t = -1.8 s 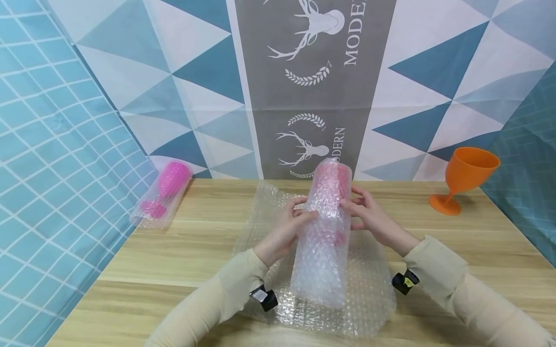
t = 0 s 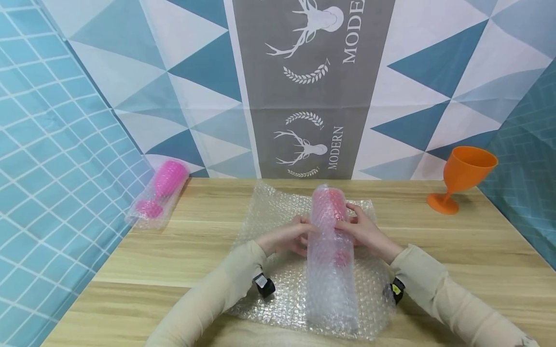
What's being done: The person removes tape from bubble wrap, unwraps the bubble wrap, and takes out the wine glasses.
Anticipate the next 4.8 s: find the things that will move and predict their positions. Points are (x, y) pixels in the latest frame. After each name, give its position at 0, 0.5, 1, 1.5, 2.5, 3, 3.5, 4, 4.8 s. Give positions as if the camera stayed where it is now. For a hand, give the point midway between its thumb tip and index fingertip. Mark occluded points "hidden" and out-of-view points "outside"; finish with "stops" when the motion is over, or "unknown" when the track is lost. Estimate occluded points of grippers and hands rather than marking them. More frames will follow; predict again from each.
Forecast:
large bubble wrap sheet: (332, 259) (331, 261) (330, 260) (328, 261) (330, 260) (330, 261) (331, 260) (328, 259) (320, 258)
left hand: (315, 232) (315, 196) (326, 190) (321, 190) (315, 198) (314, 196) (313, 192) (309, 188) (303, 193)

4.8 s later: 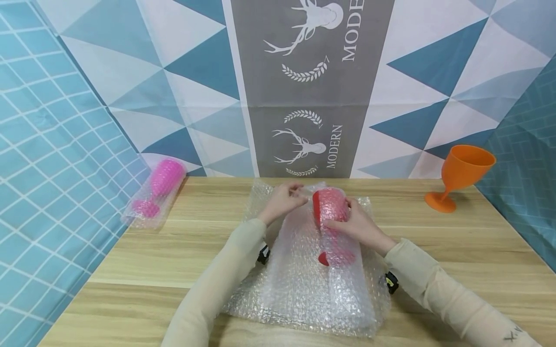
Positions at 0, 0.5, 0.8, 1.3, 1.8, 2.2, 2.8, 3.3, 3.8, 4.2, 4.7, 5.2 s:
red plastic wine glass: (334, 224) (334, 223) (336, 223) (336, 226) (346, 226) stops
left hand: (302, 192) (295, 196) (289, 194) (285, 195) (284, 196) (282, 199) (276, 197) (275, 200) (281, 196) (279, 196) (276, 198) (275, 201)
right hand: (331, 209) (336, 211) (340, 212) (350, 210) (359, 209) (363, 211) (366, 212) (364, 217) (362, 211) (364, 210) (366, 210) (372, 208)

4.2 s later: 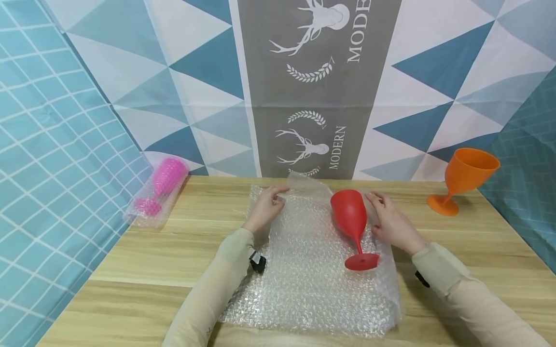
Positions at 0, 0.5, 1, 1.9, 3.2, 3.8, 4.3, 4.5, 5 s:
large bubble wrap sheet: (328, 257) (330, 257) (331, 257) (336, 255) (341, 256) stops
left hand: (282, 196) (279, 198) (277, 201) (276, 203) (275, 209) (270, 204) (272, 210) stops
right hand: (366, 212) (368, 211) (374, 210) (378, 212) (385, 219) (366, 193) (340, 203) (340, 204) (354, 191)

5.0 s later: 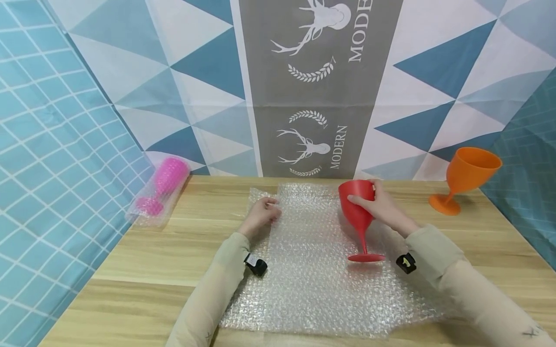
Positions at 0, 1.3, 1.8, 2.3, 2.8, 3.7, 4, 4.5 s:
red plastic wine glass: (361, 218) (434, 194) (465, 199) (485, 208) stops
left hand: (274, 209) (264, 227) (266, 231) (266, 232) (266, 232) (253, 221) (233, 208) (203, 195)
right hand: (355, 191) (452, 171) (485, 180) (506, 191) (509, 197) (511, 183) (480, 176) (381, 172)

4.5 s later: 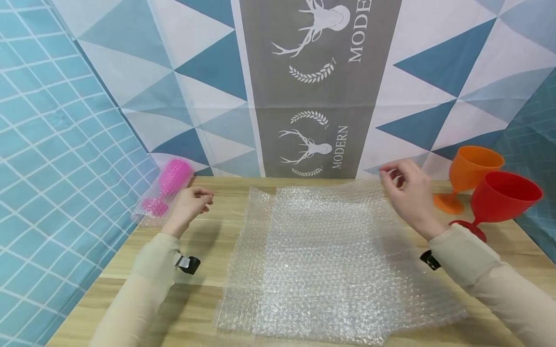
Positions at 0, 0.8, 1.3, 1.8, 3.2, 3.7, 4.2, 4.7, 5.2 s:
pink plastic wine glass: (169, 187) (169, 187) (171, 187) (183, 187) (295, 195) (321, 206) (335, 219) (341, 228) (340, 229)
small bubble wrap sheet: (163, 194) (169, 194) (171, 193) (182, 192) (292, 202) (318, 214) (334, 227) (345, 242) (343, 246)
left hand: (205, 195) (154, 189) (156, 198) (166, 192) (277, 213) (302, 225) (323, 236) (330, 252) (325, 244)
right hand: (381, 171) (331, 190) (324, 195) (329, 198) (330, 200) (338, 197) (352, 202) (351, 212) (347, 216)

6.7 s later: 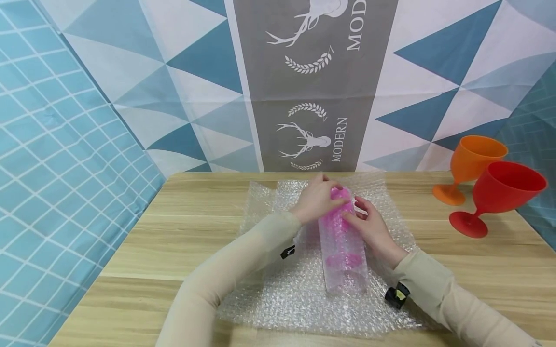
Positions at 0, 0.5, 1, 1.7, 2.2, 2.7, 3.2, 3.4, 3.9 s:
small bubble wrap sheet: (342, 240) (341, 240) (340, 240) (341, 240) (340, 240) (337, 240) (334, 239) (332, 238) (328, 237)
left hand: (343, 196) (335, 193) (334, 192) (335, 194) (329, 191) (322, 189) (306, 189) (299, 190) (293, 194)
right hand: (347, 206) (343, 205) (342, 206) (341, 207) (341, 208) (341, 207) (337, 202) (332, 206) (332, 211)

